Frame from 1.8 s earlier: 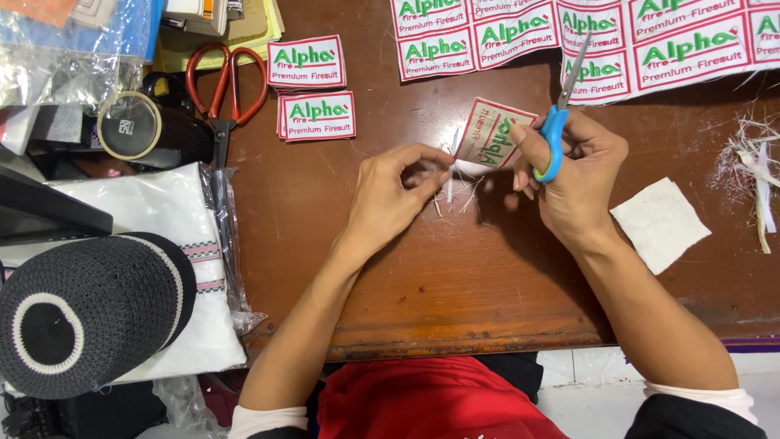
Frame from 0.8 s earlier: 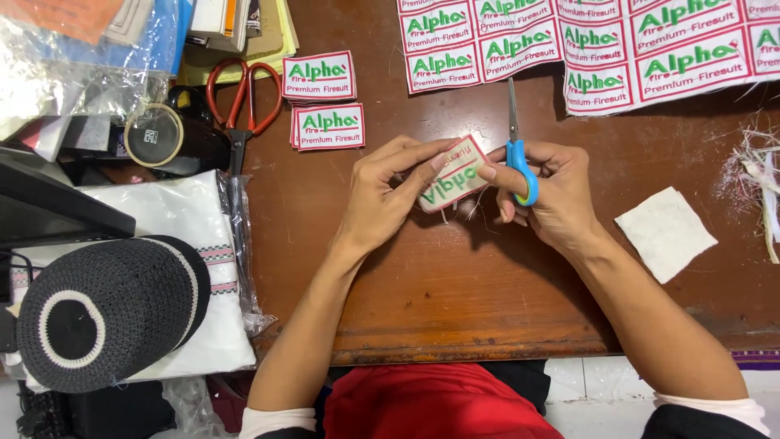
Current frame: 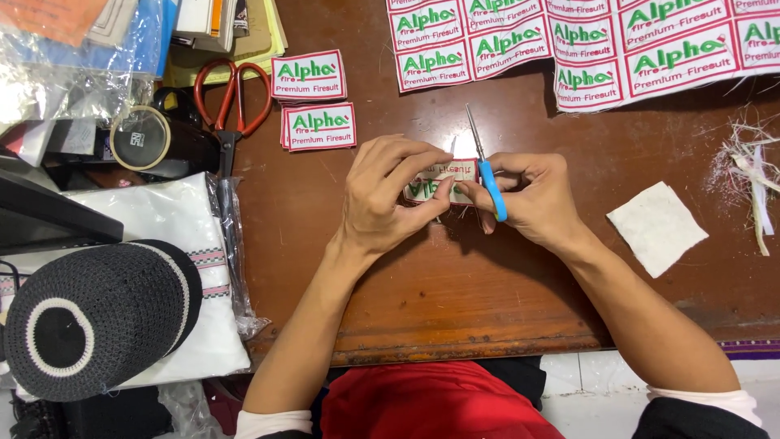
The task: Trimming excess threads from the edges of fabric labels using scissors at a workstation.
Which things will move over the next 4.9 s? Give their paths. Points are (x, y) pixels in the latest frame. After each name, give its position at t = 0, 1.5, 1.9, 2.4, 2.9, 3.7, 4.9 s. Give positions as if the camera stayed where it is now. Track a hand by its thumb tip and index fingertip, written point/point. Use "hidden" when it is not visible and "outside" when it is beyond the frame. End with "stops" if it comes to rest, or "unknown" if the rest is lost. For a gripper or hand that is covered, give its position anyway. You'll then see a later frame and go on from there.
blue-handled scissors: (484, 166) (493, 159) (467, 197) (466, 194) (474, 185) (457, 206) (457, 189)
single Alpha fabric label: (440, 180) (428, 188) (415, 179) (417, 180) (421, 173) (425, 152) (428, 128)
left hand: (449, 178)/(446, 162) (441, 184)/(440, 172) (425, 173)/(421, 164) (429, 174)/(421, 163) (430, 169)/(426, 152) (413, 141)/(413, 137) (407, 135)/(411, 139)
right hand: (459, 186)/(466, 188) (460, 192)/(468, 175) (457, 243)/(464, 230) (456, 239)/(463, 228) (458, 229)/(468, 219) (447, 246)/(459, 245) (453, 220)/(451, 225)

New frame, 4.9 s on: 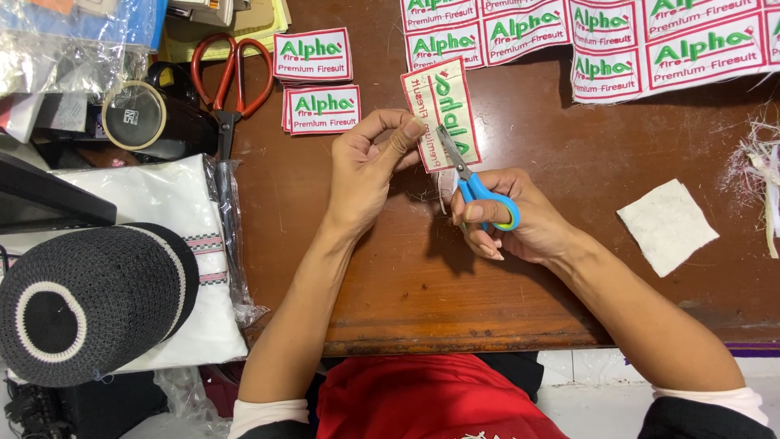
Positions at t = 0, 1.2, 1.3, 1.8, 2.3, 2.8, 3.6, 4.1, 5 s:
blue-handled scissors: (468, 179) (523, 129) (537, 120) (552, 113) (523, 134) (523, 132) (509, 138) (487, 158) (507, 143)
single Alpha fabric label: (440, 115) (475, 144) (491, 133) (503, 121) (476, 145) (476, 146) (463, 122) (437, 151) (471, 180)
left hand: (417, 122)/(421, 125) (454, 149)/(454, 149) (458, 156)/(457, 154) (471, 183)/(448, 134) (441, 161)/(448, 136) (444, 144)/(447, 113) (448, 152)/(437, 115) (431, 132)/(421, 101) (460, 158)/(463, 149)
right hand: (462, 212)/(459, 217) (486, 148)/(495, 148) (495, 136)/(508, 133) (508, 126)/(522, 131) (484, 147)/(497, 151) (483, 149)/(496, 153) (473, 159)/(481, 157) (457, 183)/(467, 177) (477, 165)/(482, 164)

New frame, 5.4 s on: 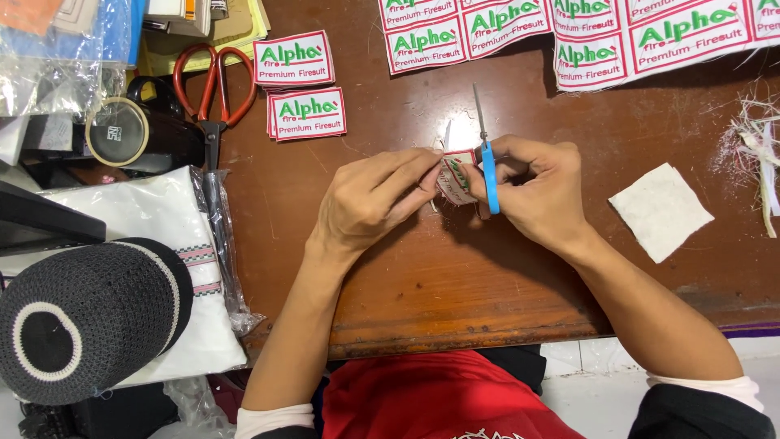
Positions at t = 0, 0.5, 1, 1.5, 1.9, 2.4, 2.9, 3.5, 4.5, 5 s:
blue-handled scissors: (486, 148) (483, 151) (487, 145) (483, 148) (483, 148) (496, 155) (457, 185) (461, 179) (446, 189) (448, 184)
single Alpha fabric label: (457, 177) (457, 180) (455, 175) (456, 179) (456, 176) (443, 140) (448, 138) (449, 137) (451, 111) (467, 119)
left hand: (436, 168)/(439, 164) (435, 171)/(436, 166) (438, 174)/(432, 165) (435, 168)/(436, 165) (442, 178)/(436, 172) (403, 143)/(399, 143) (409, 148)/(400, 144) (410, 144)/(404, 147) (405, 126)/(410, 124) (400, 126)/(408, 124)
right hand: (454, 171)/(461, 171) (457, 172)/(461, 178) (456, 167)/(465, 173) (453, 169)/(462, 176) (454, 168)/(462, 172) (455, 185)/(474, 170) (442, 228)/(450, 215) (446, 223)/(459, 219) (432, 231)/(445, 232) (443, 219)/(449, 227)

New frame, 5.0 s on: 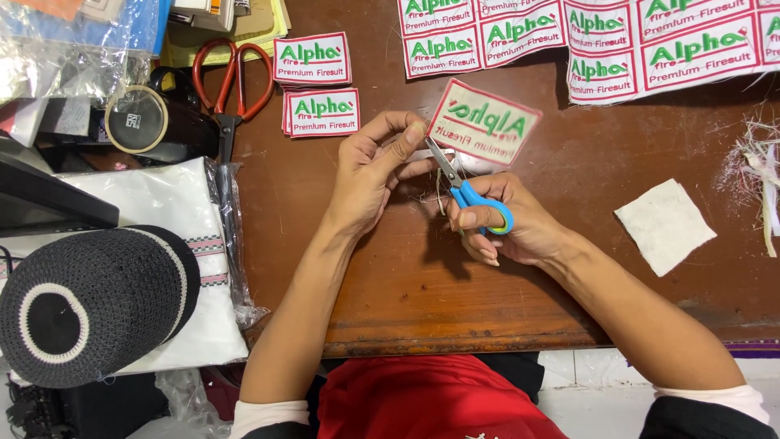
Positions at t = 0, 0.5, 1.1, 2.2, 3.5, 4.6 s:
blue-handled scissors: (461, 187) (451, 217) (462, 195) (469, 194) (464, 197) (463, 200)
single Alpha fabric label: (484, 123) (441, 129) (434, 168) stops
left hand: (418, 126)/(425, 126) (395, 111)/(406, 112) (414, 128)/(416, 124) (415, 134)/(419, 134) (418, 137)/(422, 137) (411, 135)/(420, 134)
right hand: (455, 220)/(460, 228) (446, 265)/(455, 256) (454, 233)/(464, 237) (472, 230)/(463, 235) (462, 233)/(463, 237) (460, 246)/(461, 241)

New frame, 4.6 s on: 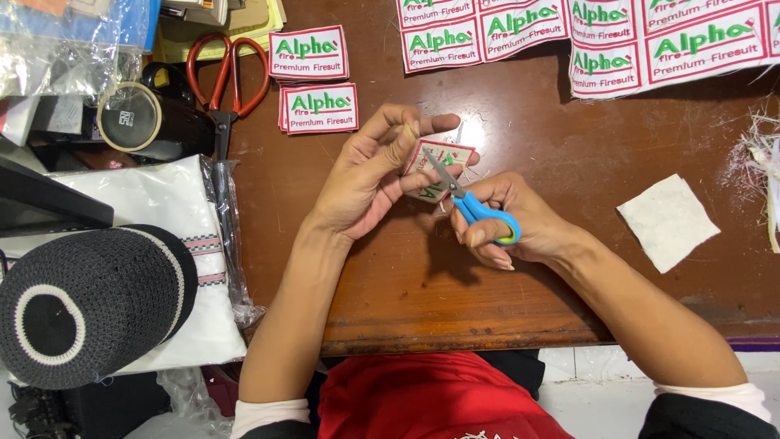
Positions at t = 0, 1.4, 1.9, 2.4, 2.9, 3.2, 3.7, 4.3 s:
blue-handled scissors: (463, 198) (589, 88) (550, 106) (505, 153) (471, 183) stops
single Alpha fabric label: (436, 169) (504, 123) (476, 145) (442, 138) (434, 137) stops
left hand: (410, 132)/(419, 130) (439, 168)/(448, 145) (454, 156)/(452, 132) (428, 138)/(425, 119) stops
right hand: (461, 244)/(461, 239) (544, 106)/(547, 108) (513, 125)/(518, 133) (468, 202)/(481, 177) (456, 232)/(470, 223) (457, 230)/(471, 223) (451, 219)/(458, 213) (454, 224)/(467, 220)

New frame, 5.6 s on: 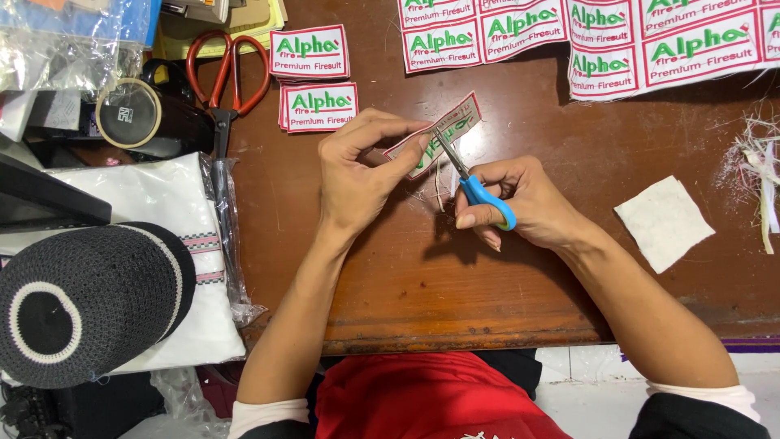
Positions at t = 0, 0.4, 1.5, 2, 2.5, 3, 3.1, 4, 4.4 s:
blue-handled scissors: (468, 179) (464, 178) (466, 183) (510, 139) (523, 134) (524, 130) (528, 132) (535, 135) (524, 138)
single Alpha fabric label: (435, 137) (436, 133) (437, 128) (470, 131) (460, 121) (473, 124) (475, 128) (487, 125) (482, 132)
left hand: (425, 140)/(424, 124) (428, 138)/(424, 124) (426, 133)/(420, 118) (452, 149)/(439, 123) (452, 149)/(447, 114) (465, 159)/(436, 129) (470, 162)/(446, 131) (472, 155)/(475, 143) (465, 159)/(469, 157)
right hand: (453, 223)/(468, 220) (448, 221)/(457, 214) (448, 233)/(456, 214) (470, 160)/(481, 160) (483, 145)/(496, 137) (482, 150)/(496, 159) (486, 150)/(498, 158) (488, 149)/(501, 158) (484, 158)/(493, 162)

